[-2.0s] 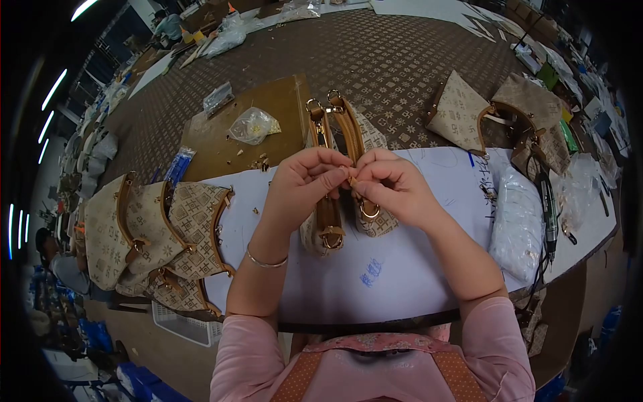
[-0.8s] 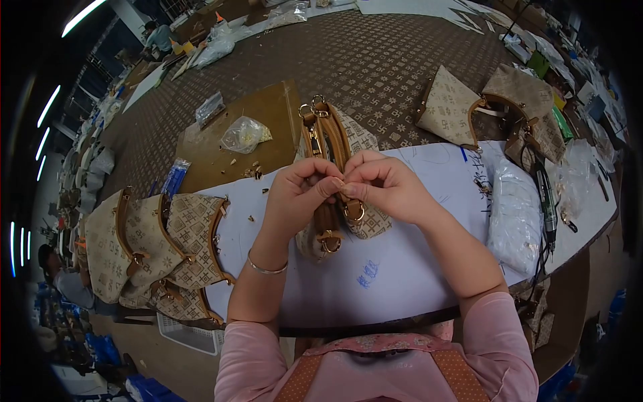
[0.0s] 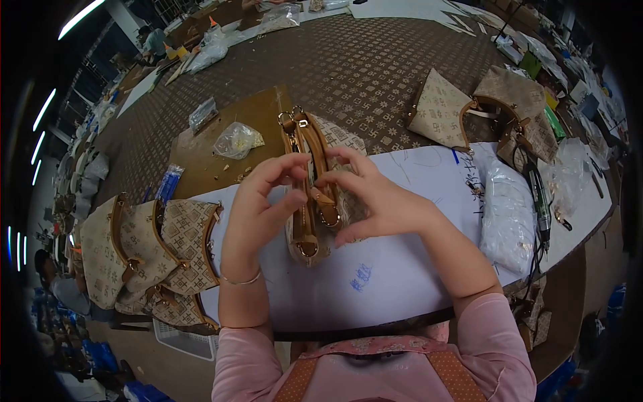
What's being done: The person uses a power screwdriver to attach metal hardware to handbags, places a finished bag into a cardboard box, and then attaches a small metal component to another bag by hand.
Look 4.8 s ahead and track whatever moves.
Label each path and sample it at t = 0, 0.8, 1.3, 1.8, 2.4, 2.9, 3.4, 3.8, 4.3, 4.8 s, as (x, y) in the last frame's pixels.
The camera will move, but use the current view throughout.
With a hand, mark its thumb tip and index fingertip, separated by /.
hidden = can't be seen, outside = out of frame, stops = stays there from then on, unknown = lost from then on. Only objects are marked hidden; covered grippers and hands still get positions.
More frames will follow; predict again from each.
beige monogram handbag with tan trim: (338, 171) (359, 118) (346, 118) stops
beige monogram handbag with tan trim: (303, 191) (313, 179) (316, 177) (314, 177) (315, 178) (319, 176) (318, 176) (321, 176) (312, 178) (313, 183)
left hand: (310, 202)/(304, 164) (339, 235)/(323, 207) (335, 229)/(325, 204) (333, 207)/(329, 187) (330, 195)/(328, 193) (328, 204)/(330, 196) (325, 207)/(330, 196) (324, 201)/(329, 194) (326, 202)/(324, 197) (254, 182)/(248, 179)
right hand: (341, 224)/(327, 183) (370, 147)/(383, 101) (343, 207)/(341, 199) (346, 199)/(344, 194) (344, 203)/(341, 192) (343, 209)/(343, 205) (342, 195)/(332, 198) (341, 208)/(337, 205) (337, 209)/(330, 207) (336, 206)/(340, 208)

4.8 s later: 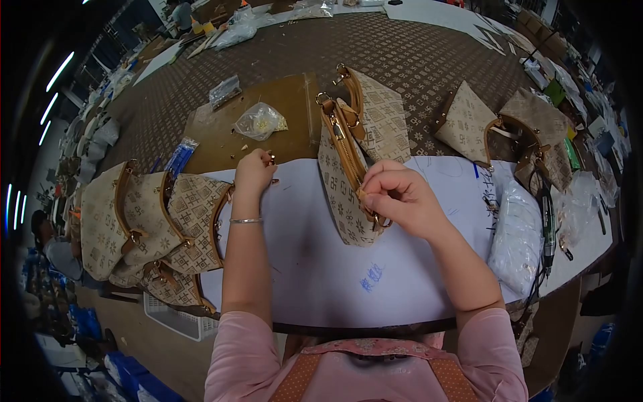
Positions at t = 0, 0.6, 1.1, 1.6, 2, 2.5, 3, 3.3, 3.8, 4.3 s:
beige monogram handbag with tan trim: (347, 176) (352, 173) (357, 172) (361, 170) stops
small gold metal end cap: (271, 161) (353, 182) (357, 190) (362, 193) (368, 191) stops
left hand: (272, 166)/(266, 162) (339, 170)/(347, 166) (354, 193)/(359, 184) (359, 197)/(368, 188) (361, 210)/(375, 185) (363, 207)/(376, 180) (359, 189)/(369, 180) stops
right hand: (367, 202)/(370, 205) (369, 202)/(370, 206) (371, 202)/(369, 206) (373, 205)/(372, 207) (382, 195)/(374, 199) (380, 203)/(377, 202) stops

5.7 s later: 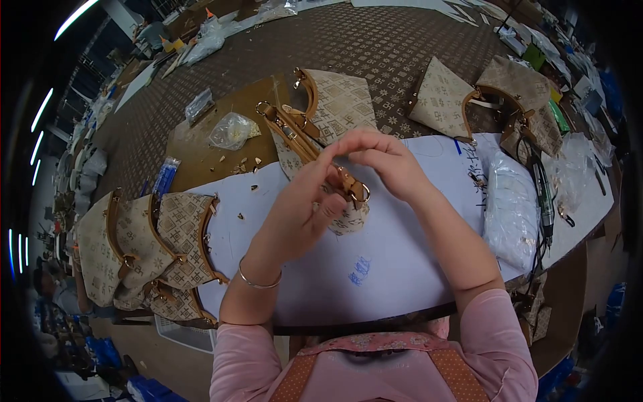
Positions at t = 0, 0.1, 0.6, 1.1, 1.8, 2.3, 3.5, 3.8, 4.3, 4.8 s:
beige monogram handbag with tan trim: (342, 103) (342, 103) (375, 98) (329, 109) stops
beige monogram handbag with tan trim: (311, 164) (306, 162) (300, 124) (294, 112) stops
beige monogram handbag with tan trim: (441, 98) (441, 98) (441, 98) (441, 98) (456, 96) (361, 202) (306, 227) (341, 202) (374, 205) (380, 204)
left hand: (351, 202)/(343, 159) (367, 219)/(347, 156) (317, 165)/(302, 129) (313, 160)/(283, 132) (317, 176)/(314, 157) (271, 243)/(244, 159) (400, 288)/(387, 233) (391, 291)/(391, 224) (379, 259)/(387, 235) (374, 251)/(374, 247)
right hand: (349, 173)/(341, 165) (350, 160)/(344, 138) (366, 141)/(378, 136) (356, 147)/(356, 126) (453, 105)/(449, 110) (485, 159)/(473, 137) (397, 264)/(391, 252) (398, 252)/(394, 245) (398, 254)/(393, 249) (389, 264)/(391, 260)

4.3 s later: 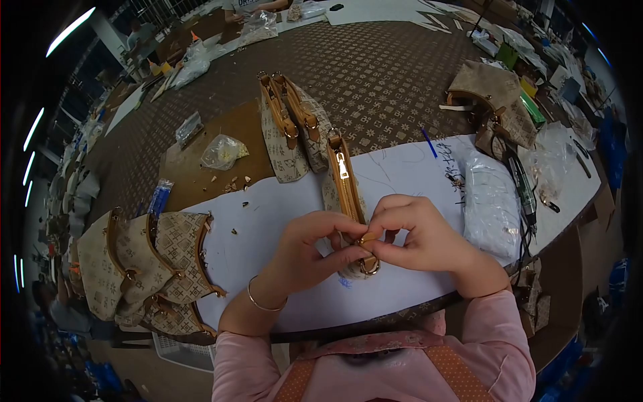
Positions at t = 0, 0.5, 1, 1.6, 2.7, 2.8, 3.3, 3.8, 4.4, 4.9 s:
beige monogram handbag with tan trim: (344, 199) (347, 199) (348, 197) (348, 198) (327, 217) (325, 217) (321, 222) (336, 206) (340, 200) (340, 202)
left hand: (360, 253)/(365, 231) (354, 245)/(354, 243) (347, 253)/(352, 240) (345, 248)/(348, 237) (245, 202)/(243, 195) (247, 206)/(245, 199) (263, 200)/(262, 196) (333, 229)/(336, 227) (341, 243)/(340, 235) (347, 246)/(348, 239)
right hand: (377, 248)/(372, 243) (369, 256)/(371, 253) (369, 254)/(366, 249) (364, 253)/(361, 248) (357, 253)/(361, 250) (357, 253)/(360, 250) (353, 252)/(358, 250) stops

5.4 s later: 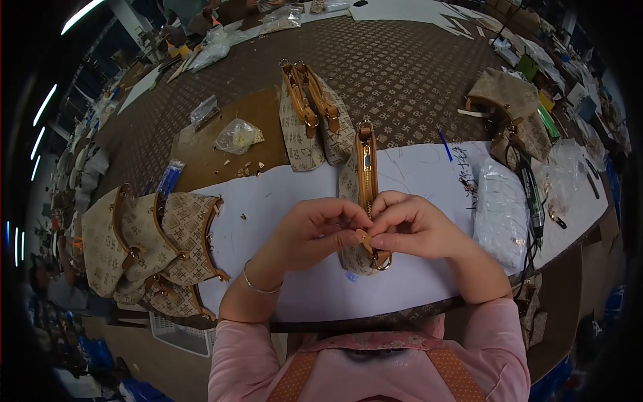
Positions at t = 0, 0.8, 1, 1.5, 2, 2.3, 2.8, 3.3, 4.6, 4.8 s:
beige monogram handbag with tan trim: (361, 193) (352, 195) (351, 197) (351, 198) (350, 200) (349, 199) (346, 198) (354, 196) (377, 201) (376, 198)
left hand: (360, 237)/(365, 229) (359, 235)/(360, 231) (359, 238)/(362, 231) (361, 239)/(365, 232) (364, 241)/(372, 230) (364, 242)/(373, 232) (365, 245)/(374, 233) (362, 248)/(368, 228) (370, 276)/(380, 221) (380, 282)/(395, 227)
right hand: (377, 247)/(371, 242) (372, 246)/(368, 241) (373, 247)/(367, 240) (373, 247)/(368, 241) (375, 247)/(371, 239) (374, 248)/(369, 240) (375, 248)/(369, 240) (376, 249)/(374, 243) (583, 180)/(596, 158) (491, 226)/(496, 168)

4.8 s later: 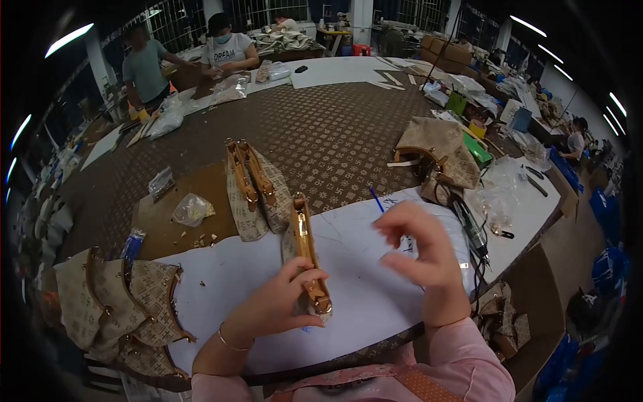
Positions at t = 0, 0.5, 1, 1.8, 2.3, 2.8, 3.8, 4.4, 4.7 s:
beige monogram handbag with tan trim: (304, 256) (295, 253) (298, 254) (312, 244) (309, 174) (295, 164) stops
beige monogram handbag with tan trim: (430, 139) (430, 139) (430, 139) (430, 139) (430, 139) (430, 139) (387, 194) (323, 249) (326, 252)
left hand: (323, 324)/(326, 277) (318, 319)/(321, 273) (316, 306)/(322, 269) (310, 284)/(310, 257) (310, 290)/(309, 267) (308, 289)/(308, 266) (325, 316)/(315, 265) (325, 310)/(318, 288) (322, 316)/(322, 296)
right hand: (398, 260)/(393, 215) (327, 322)/(309, 263) (322, 307)/(309, 246) (335, 285)/(327, 247) (322, 200)/(317, 169) (336, 172)/(331, 144) (422, 142)/(415, 140) (333, 292)/(322, 275) (328, 305)/(329, 295)

